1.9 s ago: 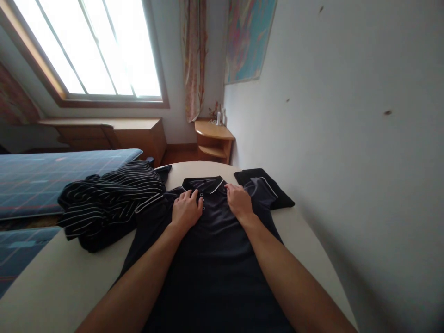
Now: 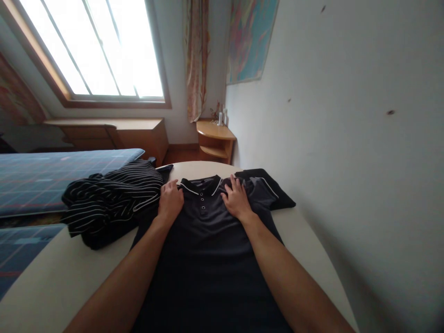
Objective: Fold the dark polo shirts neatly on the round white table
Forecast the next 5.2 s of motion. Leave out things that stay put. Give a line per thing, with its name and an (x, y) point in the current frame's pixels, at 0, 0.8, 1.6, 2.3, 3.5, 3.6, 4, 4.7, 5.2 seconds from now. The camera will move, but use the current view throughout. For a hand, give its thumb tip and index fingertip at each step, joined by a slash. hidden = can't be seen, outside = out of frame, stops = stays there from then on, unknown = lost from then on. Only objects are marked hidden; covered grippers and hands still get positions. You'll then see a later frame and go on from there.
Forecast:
left hand: (180, 188)/(180, 182) (202, 202)/(208, 192) (199, 197)/(204, 193) (176, 198)/(170, 200) (148, 171)/(145, 171) (141, 168)/(138, 169) (177, 178)/(177, 176) (192, 207)/(193, 200) (192, 215)/(188, 201)
right hand: (224, 191)/(225, 183) (213, 196)/(208, 186) (216, 190)/(211, 192) (224, 186)/(217, 183) (209, 201)/(204, 195) (209, 202)/(205, 196) (205, 204)/(205, 195) (214, 199)/(212, 192) (214, 203)/(213, 198)

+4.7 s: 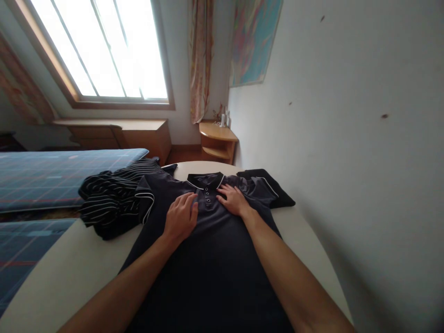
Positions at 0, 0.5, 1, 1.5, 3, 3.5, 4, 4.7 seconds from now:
left hand: (197, 203)/(198, 196) (197, 211)/(192, 198) (217, 201)/(214, 186) (211, 197)/(209, 184) (216, 202)/(215, 191) (216, 201)/(214, 189) (205, 199)/(199, 188) (201, 203)/(198, 189)
right hand: (217, 197)/(216, 190) (217, 200)/(216, 196) (220, 200)/(217, 195) (218, 199)/(216, 189) (266, 176)/(263, 172) (272, 175)/(275, 168) (233, 189)/(232, 183) (214, 195)/(222, 185)

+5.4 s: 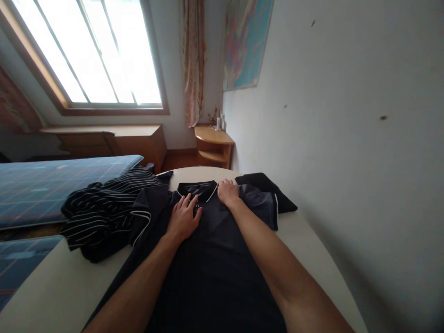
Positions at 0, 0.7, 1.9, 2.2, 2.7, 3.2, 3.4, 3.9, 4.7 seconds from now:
left hand: (200, 208)/(197, 195) (200, 208)/(198, 195) (200, 210)/(197, 197) (200, 210)/(197, 197) (200, 209)/(197, 197) (213, 221)/(208, 203) (215, 224)/(214, 206) stops
right hand: (220, 186)/(218, 185) (213, 182)/(213, 179) (211, 195)/(220, 185) (213, 195)/(217, 189) (267, 196)/(273, 192) (268, 200)/(265, 194) (270, 196)/(264, 191) (241, 216)/(238, 205) (233, 220)/(235, 221)

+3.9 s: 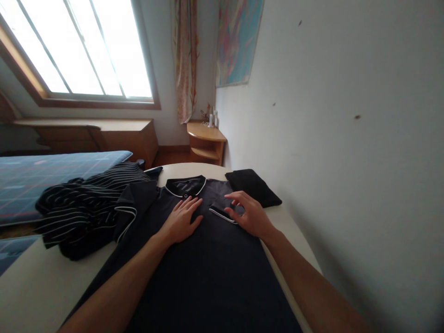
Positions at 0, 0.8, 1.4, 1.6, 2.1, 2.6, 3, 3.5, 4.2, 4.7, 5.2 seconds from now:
dark navy polo shirt with white trim: (189, 254) (189, 255) (190, 255) (189, 255) (189, 255) (189, 255) (190, 257) (189, 257) (184, 257) (183, 258) (180, 258)
left hand: (202, 216)/(203, 200) (201, 217)/(204, 202) (201, 217)/(204, 201) (201, 217)/(205, 202) (201, 218)/(208, 202) (201, 219)/(210, 209) (206, 223)/(210, 212) (207, 228)/(215, 216) (204, 218)/(212, 208) (202, 222)/(212, 220) (209, 225)/(214, 222)
right hand: (227, 209)/(224, 199) (220, 214)/(222, 215) (220, 208)/(219, 205) (214, 219)/(215, 207) (215, 212)/(214, 211) (214, 226)/(214, 208) (242, 210)/(245, 214) (242, 211)/(246, 212) (216, 220)/(217, 212) (215, 224)/(212, 221) (223, 186)/(227, 183)

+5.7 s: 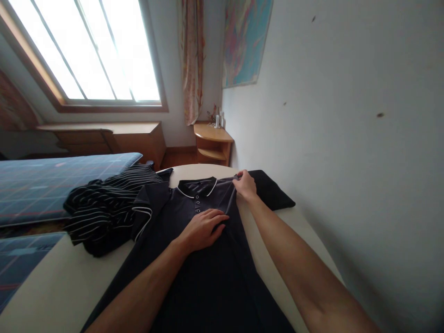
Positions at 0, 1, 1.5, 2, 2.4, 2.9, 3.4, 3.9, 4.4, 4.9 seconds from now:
dark navy polo shirt with white trim: (194, 259) (195, 259) (197, 257) (196, 258) (195, 259) (190, 259) (190, 259) (193, 259) (202, 236) (203, 234)
left hand: (224, 226)/(231, 219) (223, 227)/(227, 224) (223, 228)/(230, 222) (223, 228)/(229, 222) (215, 230)/(230, 226) (209, 216)/(210, 220) (203, 208)/(205, 207) (202, 207)/(206, 197) (207, 191)/(209, 183) (212, 191)/(215, 191)
right hand: (236, 181)/(237, 176) (220, 181)/(223, 179) (220, 179)/(222, 178) (222, 178)/(223, 174) (225, 184)/(233, 174) (219, 173)/(219, 172) (216, 186)/(213, 182) (205, 216)/(209, 202) (219, 197)/(215, 190) (225, 229)/(224, 212)

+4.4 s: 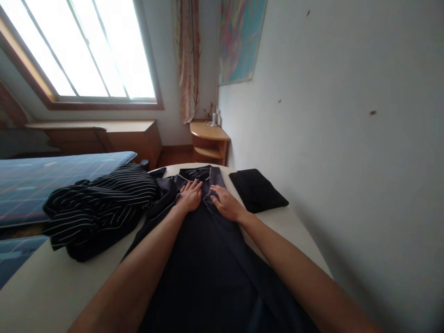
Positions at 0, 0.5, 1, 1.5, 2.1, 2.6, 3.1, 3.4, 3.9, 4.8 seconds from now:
dark navy polo shirt with white trim: (194, 237) (195, 235) (194, 242) (191, 244) (191, 249) (190, 253) (192, 250) (192, 251) (189, 249) (189, 247)
left hand: (201, 191)/(202, 183) (205, 191)/(207, 191) (208, 199)/(210, 199) (206, 204)/(206, 196) outside outside outside outside outside outside
right hand: (211, 197)/(208, 190) (217, 230)/(217, 213) (244, 258)/(246, 251) outside/(225, 325) (236, 223)/(233, 222) (230, 222)/(227, 221) (230, 224)/(226, 224) (228, 229)/(225, 228) (222, 241)/(217, 229) (214, 253)/(207, 229)

